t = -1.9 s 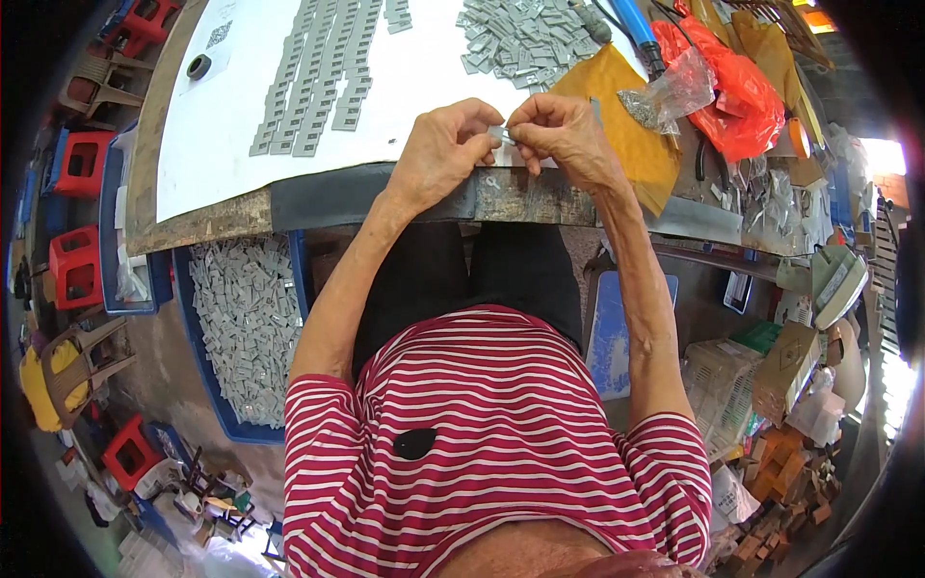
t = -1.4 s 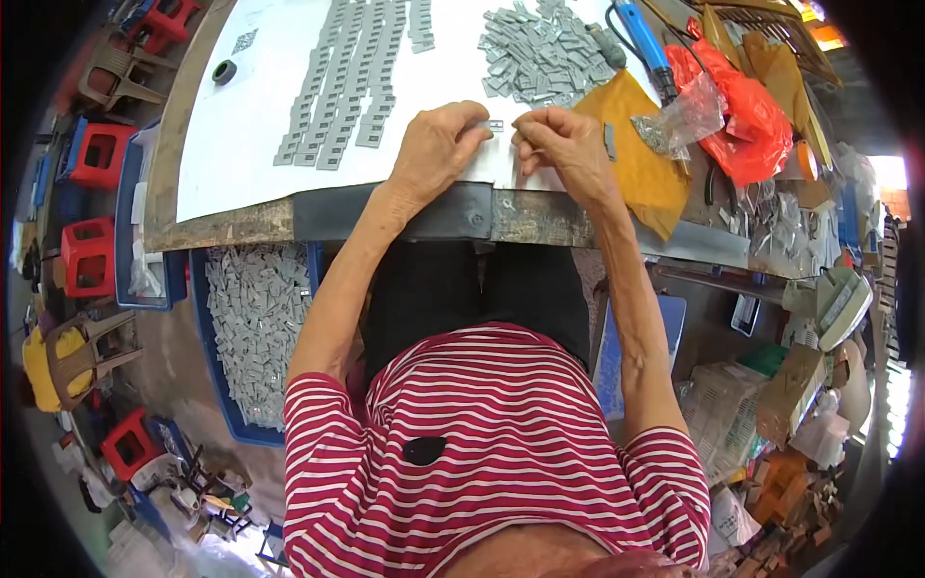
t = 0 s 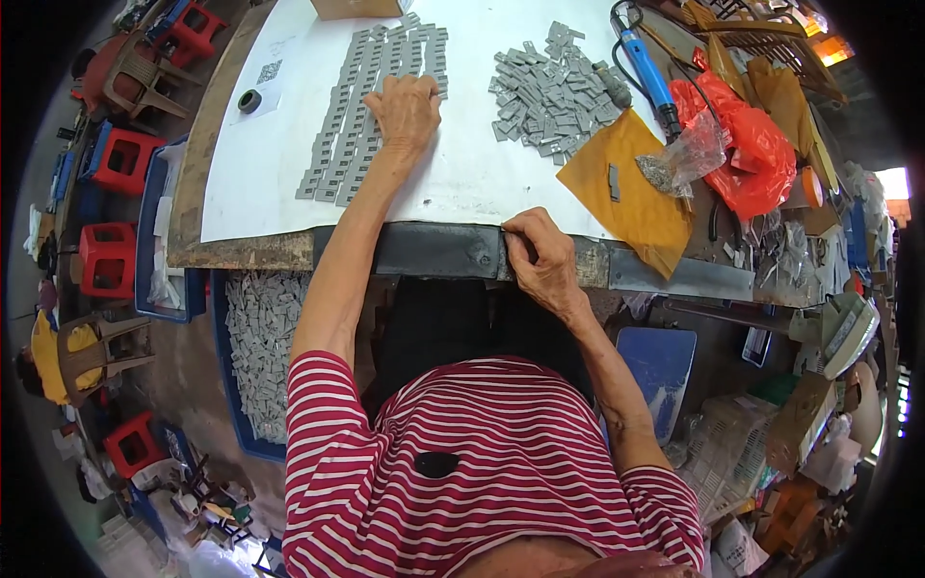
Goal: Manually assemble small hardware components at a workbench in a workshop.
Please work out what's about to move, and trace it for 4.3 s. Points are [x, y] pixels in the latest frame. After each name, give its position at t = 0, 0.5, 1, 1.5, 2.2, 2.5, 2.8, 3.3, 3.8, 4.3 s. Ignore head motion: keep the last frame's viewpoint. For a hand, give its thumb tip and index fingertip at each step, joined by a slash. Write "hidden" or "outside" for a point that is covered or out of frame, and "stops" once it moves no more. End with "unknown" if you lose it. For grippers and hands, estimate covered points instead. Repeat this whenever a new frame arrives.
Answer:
small gray rectangular plate: hidden hidden [486, 145] [498, 169] [509, 179] [535, 184] [534, 192] [535, 206] [526, 198] [521, 205]
left hand: [435, 100]/[435, 95] [481, 122]/[484, 113] [492, 154]/[480, 136] [494, 167]/[490, 156] [512, 182]/[516, 177] [528, 191]/[528, 182] [529, 199]/[532, 191] [529, 200]/[535, 196] [525, 201]/[531, 188] [512, 198]/[521, 194]
right hand: [517, 236]/[513, 229] [515, 234]/[512, 226] [518, 242]/[517, 235] [626, 163]/[625, 158] [617, 164]/[618, 158] [619, 166]/[621, 160] [618, 165]/[620, 159] [625, 160]/[625, 154] [569, 192]/[563, 199] [537, 201]/[536, 197]

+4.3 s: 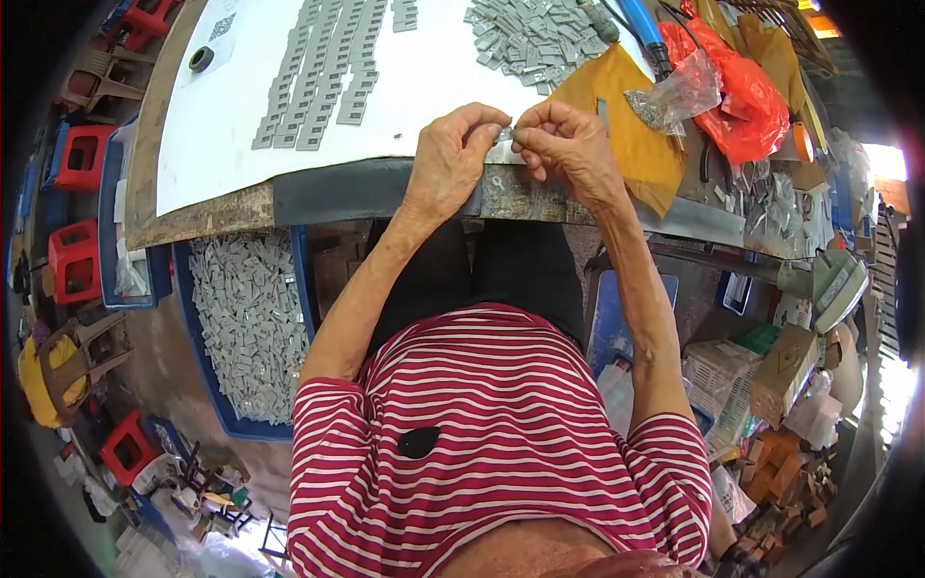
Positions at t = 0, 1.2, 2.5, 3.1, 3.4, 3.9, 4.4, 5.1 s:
small gray rectangular plate: [504, 136] [508, 147] [442, 50] [425, 49] [418, 41] stops
left hand: [494, 128]/[503, 125] [506, 135]/[509, 125] [436, 64]/[433, 56] [417, 59]/[416, 48] [406, 49]/[407, 42] [478, 40]/[482, 28] [474, 47]/[484, 35] [465, 108]/[481, 97]
right hand: [523, 132]/[520, 128] [520, 146]/[521, 145] [525, 157]/[521, 148] [527, 164]/[522, 153] [521, 160]/[518, 151] [522, 164]/[518, 154] [527, 166]/[521, 154] [618, 101]/[619, 98]

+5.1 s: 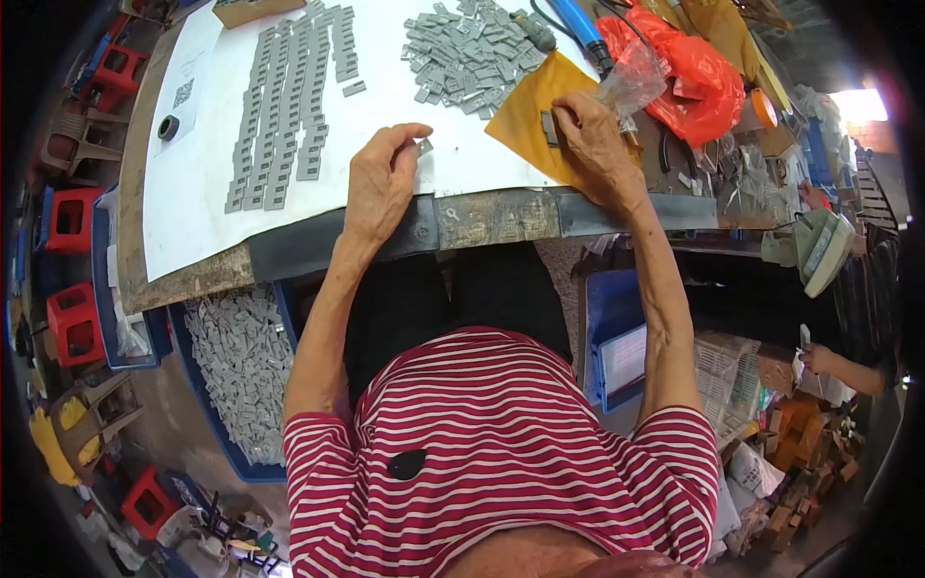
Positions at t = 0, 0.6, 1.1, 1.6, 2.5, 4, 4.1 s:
small gray rectangular plate: [423, 146] [421, 160] [426, 158] [420, 155] [437, 172] [443, 180] [443, 179]
left hand: [410, 148]/[424, 134] [408, 165]/[421, 151] [416, 161]/[427, 148] [414, 159]/[425, 142] [423, 172]/[438, 162] [430, 178]/[444, 166] [430, 177]/[444, 166]
right hand: [563, 110]/[564, 106] [552, 113]/[552, 109] [562, 111]/[563, 108] [566, 103]/[568, 120] [463, 163]/[465, 174] [451, 175]/[448, 176] [452, 174]/[448, 175]

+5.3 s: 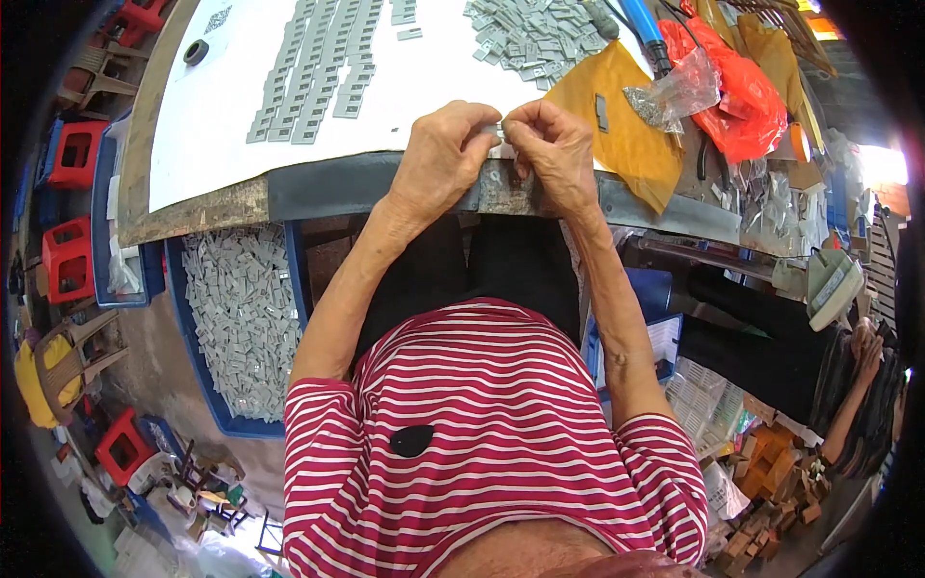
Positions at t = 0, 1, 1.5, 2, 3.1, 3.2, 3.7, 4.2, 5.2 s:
small gray rectangular plate: [500, 133] [421, 51] [415, 46] hidden [400, 33] stops
small gray rectangular plate: hidden hidden hidden hidden [480, 84] [484, 96] [483, 121] [483, 117] [500, 122]
left hand: [488, 137]/[494, 118] [416, 58]/[412, 49] [407, 54]/[405, 48] [401, 37]/[403, 30] [476, 89]/[470, 85] [482, 102]/[477, 97] [473, 128]/[477, 120] [474, 130]/[476, 119] [491, 124]/[492, 112]
right hand: [508, 125]/[508, 130] [513, 165]/[511, 155] [510, 168]/[509, 158] [508, 167]/[507, 159] [608, 116]/[604, 113] [616, 104]/[615, 103] [605, 99]/[606, 96] [607, 99]/[607, 94] [560, 110]/[556, 117]

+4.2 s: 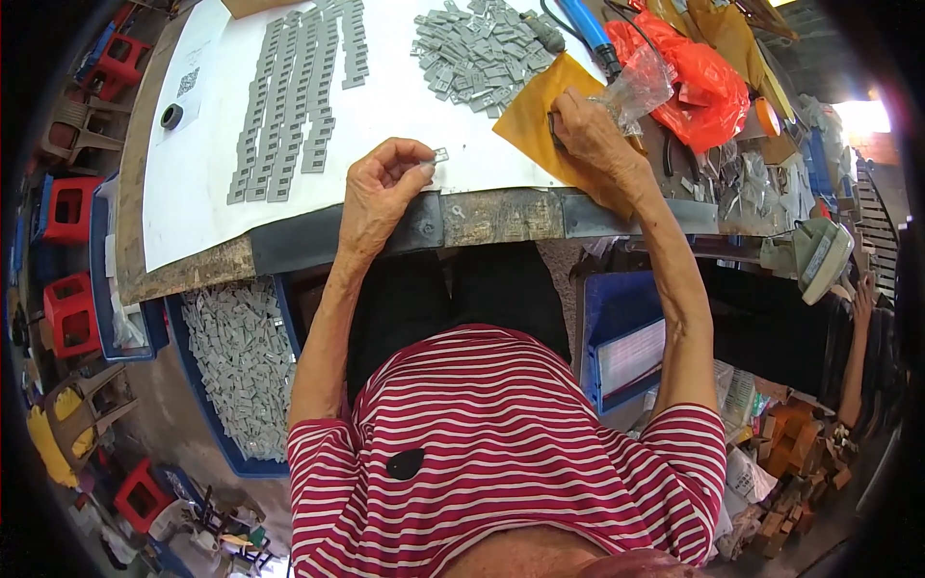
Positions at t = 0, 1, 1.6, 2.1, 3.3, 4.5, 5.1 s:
small gray rectangular plate: [437, 156] [443, 160] [432, 162] [431, 163] [434, 166] [425, 160] [359, 100]
left hand: [429, 170]/[430, 159] [444, 162]/[444, 150] [438, 166]/[440, 151] [440, 165]/[440, 152] [443, 169]/[444, 156] [428, 157]/[429, 141] [361, 106]/[357, 100]
right hand: [561, 113]/[560, 108] [508, 136]/[505, 144] [463, 153]/[467, 164] [463, 149]/[464, 156] [457, 154]/[459, 158] [447, 145]/[449, 149] [468, 244]/[461, 244]

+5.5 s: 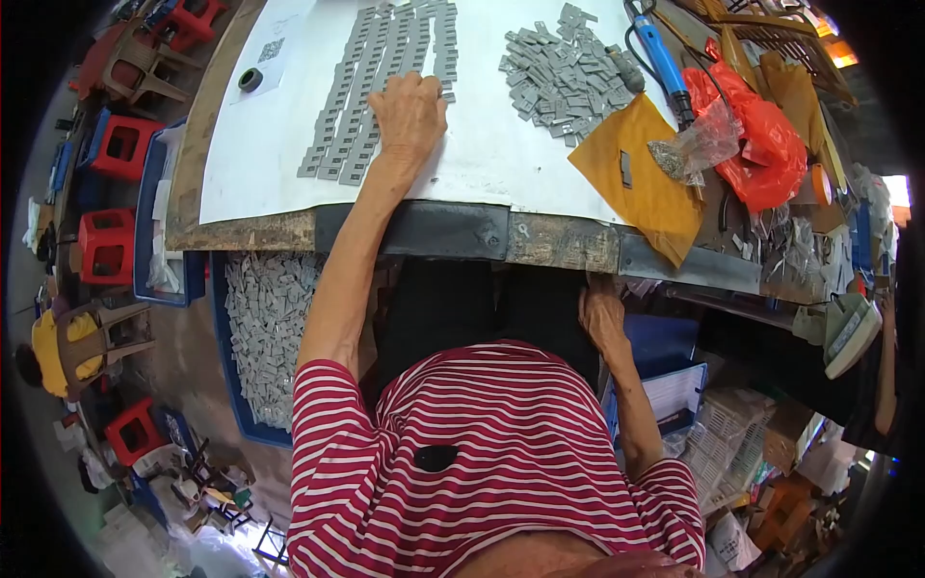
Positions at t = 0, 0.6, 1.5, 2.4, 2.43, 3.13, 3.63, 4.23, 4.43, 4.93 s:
pile of small gray plates: [565, 78] [565, 78] [568, 81] [555, 109] [556, 108] [548, 113] [549, 119] [564, 119] [563, 124] [555, 127]
left hand: [437, 102]/[436, 94] [495, 87]/[495, 78] [554, 62]/[553, 45] [542, 107]/[535, 78] [543, 99]/[537, 69] [503, 66]/[498, 47] [501, 105]/[503, 85] [522, 141]/[519, 110] [516, 143]/[517, 110] [483, 166]/[484, 134]
right hand: [581, 292]/[586, 280] [563, 297]/[574, 300] [559, 283]/[568, 269] [561, 283]/[576, 265] [561, 285]/[575, 266] [558, 286]/[569, 271] [558, 281]/[574, 270] [572, 303]/[580, 284] [598, 308]/[592, 294] [635, 151]/[634, 148]

